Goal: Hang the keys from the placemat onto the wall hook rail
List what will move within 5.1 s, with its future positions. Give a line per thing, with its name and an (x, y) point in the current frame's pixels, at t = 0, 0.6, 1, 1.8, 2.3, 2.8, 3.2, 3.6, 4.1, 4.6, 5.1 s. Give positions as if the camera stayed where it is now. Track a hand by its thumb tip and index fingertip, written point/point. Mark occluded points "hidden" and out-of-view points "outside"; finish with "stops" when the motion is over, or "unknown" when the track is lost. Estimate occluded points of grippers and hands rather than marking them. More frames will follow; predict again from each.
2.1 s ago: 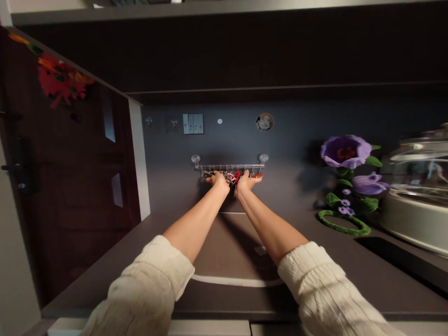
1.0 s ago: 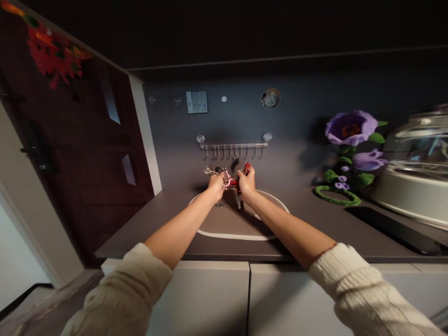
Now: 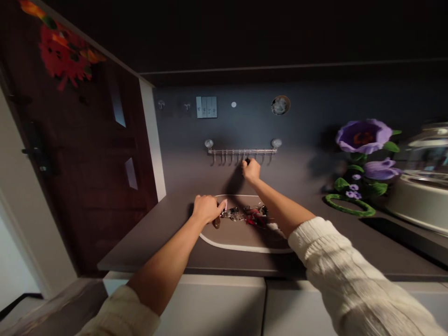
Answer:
keys with brown fob: (217, 222) (217, 222) (217, 222) (217, 222) (217, 222) (217, 222) (213, 219) (212, 216) (211, 210) (211, 208) (212, 206)
key with black head: (246, 161) (235, 212) stops
left hand: (227, 201)/(215, 207) (227, 199)/(220, 194) (208, 186)/(206, 209) (207, 181)/(205, 199) (205, 197)/(208, 197) (208, 201)/(208, 204) (207, 198)/(208, 201) (207, 194)/(209, 196) (206, 190)/(210, 193) stops
right hand: (244, 161)/(245, 162) (247, 207)/(246, 204) (256, 186)/(262, 211) (244, 180)/(248, 203) (223, 190)/(222, 190) (223, 198)/(219, 197) (221, 198)/(218, 197) (218, 196)/(216, 196) (215, 198)/(214, 193) (215, 195)/(214, 193) (216, 192)/(217, 194)

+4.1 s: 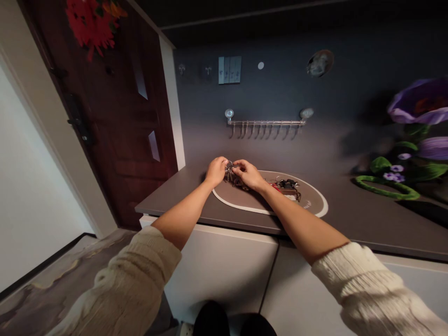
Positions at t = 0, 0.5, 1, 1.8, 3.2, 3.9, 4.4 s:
keys with brown fob: (231, 175) (232, 173) (233, 171) (238, 144) (233, 149) stops
left hand: (226, 161)/(229, 164) (228, 159)/(230, 161) (229, 159)/(231, 162) (227, 163)/(227, 165) (227, 163)/(227, 164) (236, 172)/(238, 172) (244, 171)/(242, 173)
right hand: (234, 169)/(232, 165) (234, 165)/(233, 164) (236, 162)/(236, 164) (240, 137)/(241, 138) (234, 146)/(237, 145) (250, 168)/(247, 166) (254, 175)/(249, 174)

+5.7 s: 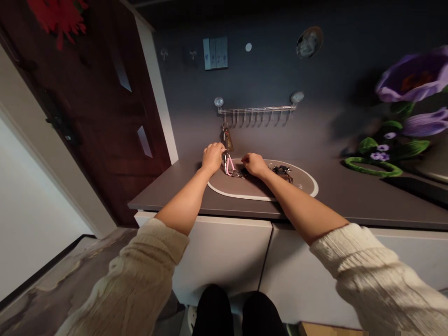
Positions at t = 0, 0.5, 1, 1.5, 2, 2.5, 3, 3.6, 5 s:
keys with pink loop: (229, 164) (229, 164) (232, 164) (237, 163) (241, 153) (239, 134) (232, 133) hidden (238, 137)
left hand: (223, 149)/(224, 152) (223, 146)/(225, 149) (229, 146)/(230, 148) (229, 147)/(230, 151) (230, 153)/(231, 158) (229, 153)/(230, 157) (229, 152)/(230, 157) (228, 153)/(229, 157) (235, 163)/(237, 164)
right hand: (245, 163)/(241, 161) (240, 155)/(237, 155) (233, 152)/(234, 153) (238, 149)/(240, 152) (242, 139)/(244, 143) (242, 122)/(243, 124) (236, 121)/(236, 122) unknown

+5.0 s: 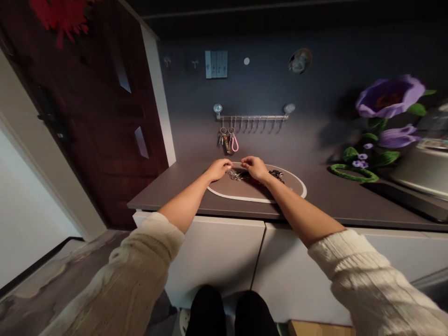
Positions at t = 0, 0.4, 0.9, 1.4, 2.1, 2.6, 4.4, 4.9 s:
small key with pale tag: (234, 175) (233, 175) (231, 170) (230, 163) (234, 165) (235, 164) (238, 132) (240, 136)
left hand: (231, 167)/(233, 167) (233, 171)/(230, 174) (229, 164)/(229, 167) (228, 157)/(228, 160) (236, 158)/(233, 160) (234, 158)/(232, 163) (234, 164)/(232, 172) (234, 164)/(232, 172)
right hand: (242, 164)/(240, 162) (239, 169)/(236, 168) (237, 172)/(234, 173) (237, 167)/(234, 166) (236, 162)/(236, 164) (240, 159)/(240, 161) (240, 127)/(236, 130) (238, 131)/(235, 134)

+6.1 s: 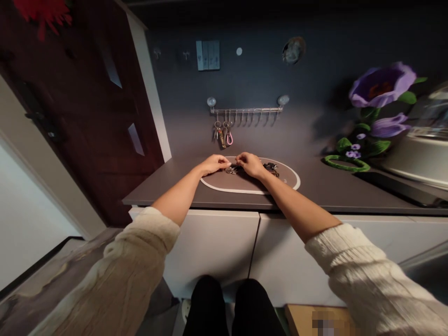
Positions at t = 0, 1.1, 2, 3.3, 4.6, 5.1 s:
small silver keys on ring: (230, 171) (230, 166) (229, 161) (234, 157) hidden (237, 131)
left hand: (232, 166)/(231, 167) (230, 163)/(228, 162) (230, 155)/(228, 154) (232, 155)/(230, 157) (229, 161)/(229, 165) (228, 160)/(228, 164)
right hand: (238, 162)/(236, 162) (235, 166)/(231, 166) (231, 159)/(231, 159) (238, 150)/(239, 152) unknown

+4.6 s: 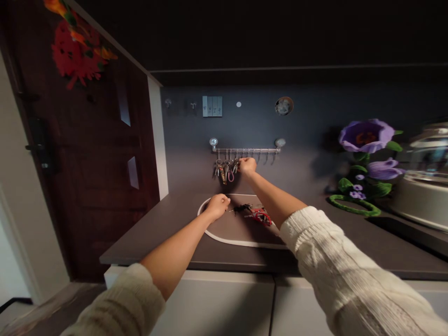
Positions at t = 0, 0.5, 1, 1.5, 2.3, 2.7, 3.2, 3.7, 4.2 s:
left hand: (229, 200)/(229, 205) (228, 199)/(229, 203) (227, 199)/(227, 201) (234, 200)/(234, 202) (238, 204)/(238, 206) (238, 199)/(239, 201) (237, 194)/(238, 196) stops

